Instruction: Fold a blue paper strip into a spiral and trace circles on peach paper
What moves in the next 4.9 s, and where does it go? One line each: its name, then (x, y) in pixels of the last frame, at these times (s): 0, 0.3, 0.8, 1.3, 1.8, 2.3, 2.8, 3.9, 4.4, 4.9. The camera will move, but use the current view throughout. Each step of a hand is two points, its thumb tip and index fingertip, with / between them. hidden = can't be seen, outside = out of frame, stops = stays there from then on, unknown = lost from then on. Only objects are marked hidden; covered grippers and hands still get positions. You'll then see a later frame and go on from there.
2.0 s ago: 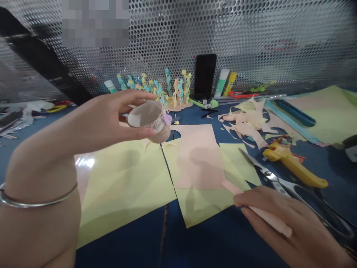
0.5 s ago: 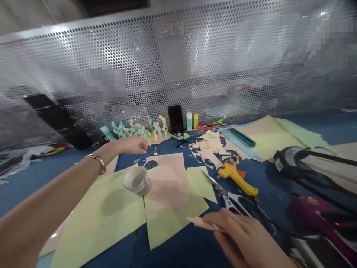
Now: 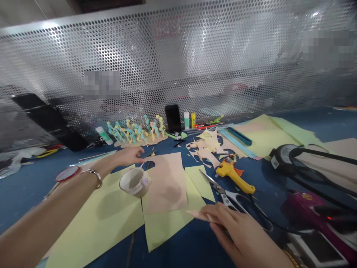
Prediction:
peach pen: (202, 216) (201, 218) (198, 194) (207, 182) (198, 190) (198, 190) (198, 190) (189, 138) hidden hidden
blue-grey pen: hidden hidden hidden hidden hidden hidden hidden (148, 145) (147, 159) (154, 153)
left hand: (145, 159)/(143, 154) (143, 161)/(143, 158) (144, 158)/(144, 157) (176, 144)/(176, 146) (178, 144)/(179, 141) (180, 138)/(180, 135) (175, 141)/(178, 130) (142, 149)/(145, 148) (138, 163)/(141, 162) (145, 154)/(149, 151)
right hand: (214, 220)/(200, 216) (214, 221)/(200, 218) (210, 197)/(195, 192) (211, 185)/(200, 180) (210, 198)/(202, 196) (211, 201)/(203, 201) (209, 200)/(203, 200) (194, 139)/(191, 140) (163, 139)/(164, 135) (166, 138)/(168, 135)

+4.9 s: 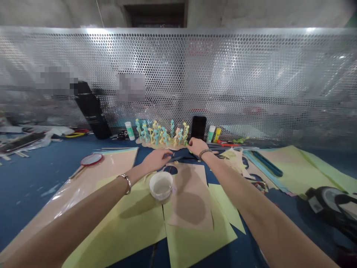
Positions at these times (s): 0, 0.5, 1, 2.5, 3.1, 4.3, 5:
small white cup: (162, 186) (162, 186) (162, 186) (163, 184) (183, 194) (190, 204) (193, 207)
green pen: hidden (188, 143) (194, 144) (240, 146) (242, 203) (229, 228) (229, 229)
left hand: (170, 158)/(172, 155) (160, 163)/(162, 160) (162, 163)/(164, 161) (166, 202)/(158, 175) (186, 213)/(174, 188) (186, 211)/(184, 190) (187, 223)/(184, 197)
right hand: (189, 146)/(191, 143) (189, 145)/(191, 142) (197, 143)/(199, 142) (242, 136)/(239, 145) (238, 197)/(230, 192) (222, 236)/(211, 224) (223, 237)/(209, 222)

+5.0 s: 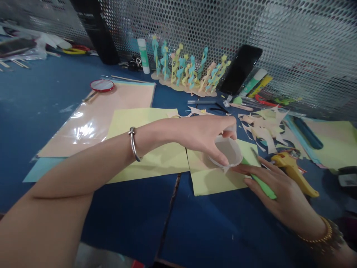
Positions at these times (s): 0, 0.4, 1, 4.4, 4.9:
green pen: (258, 178) (281, 210) (220, 179) hidden (247, 138)
right hand: (246, 182)/(235, 168) (258, 204)/(259, 195) (215, 182)/(213, 176) unknown

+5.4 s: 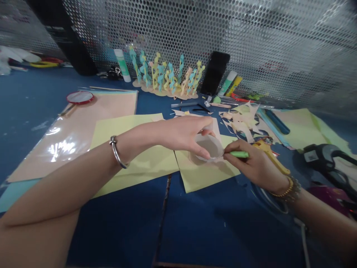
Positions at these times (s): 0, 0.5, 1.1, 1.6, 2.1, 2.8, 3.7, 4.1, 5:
small white cup: (209, 148) (209, 148) (213, 116) (226, 143) (226, 151) (226, 154) (233, 151) (233, 152) (224, 156)
green pen: (237, 154) (235, 178) (233, 172) (265, 160) (267, 159) (265, 157) (288, 163) (288, 159) (248, 202)
left hand: (210, 159)/(204, 137) (213, 157)/(205, 137) (214, 117)/(199, 101) (232, 152)/(216, 131) (237, 162)/(225, 140) (244, 172)/(223, 143) (234, 155)/(226, 145) (239, 163)/(223, 144) (239, 169)/(225, 148)
right hand: (226, 155)/(224, 153) (232, 182)/(231, 178) (234, 182)/(222, 176) (261, 165)/(253, 154) (262, 161)/(254, 153) (265, 159)/(256, 152) (279, 157)/(265, 151) (281, 156)/(266, 149) (249, 207)/(240, 200)

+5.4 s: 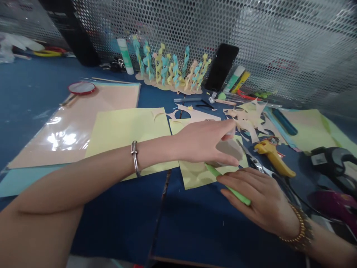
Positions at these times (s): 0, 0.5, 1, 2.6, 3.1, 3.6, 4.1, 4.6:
green pen: (228, 185) (231, 185) (249, 176) hidden hidden hidden (252, 139) (256, 162)
right hand: (226, 190)/(218, 182) (228, 188)/(222, 182) (245, 177)/(238, 173) unknown

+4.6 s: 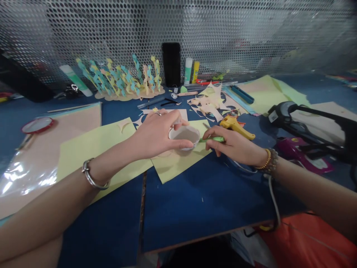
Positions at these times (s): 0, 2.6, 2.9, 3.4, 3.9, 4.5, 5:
small white cup: (185, 138) hidden (150, 107) (166, 122) (167, 126) stops
green pen: (213, 139) (195, 151) (203, 155) (205, 154) (205, 155) stops
right hand: (207, 142)/(204, 141) (198, 167)/(190, 166) (203, 168)/(194, 164) (205, 168)/(196, 163) (207, 169)/(197, 164) stops

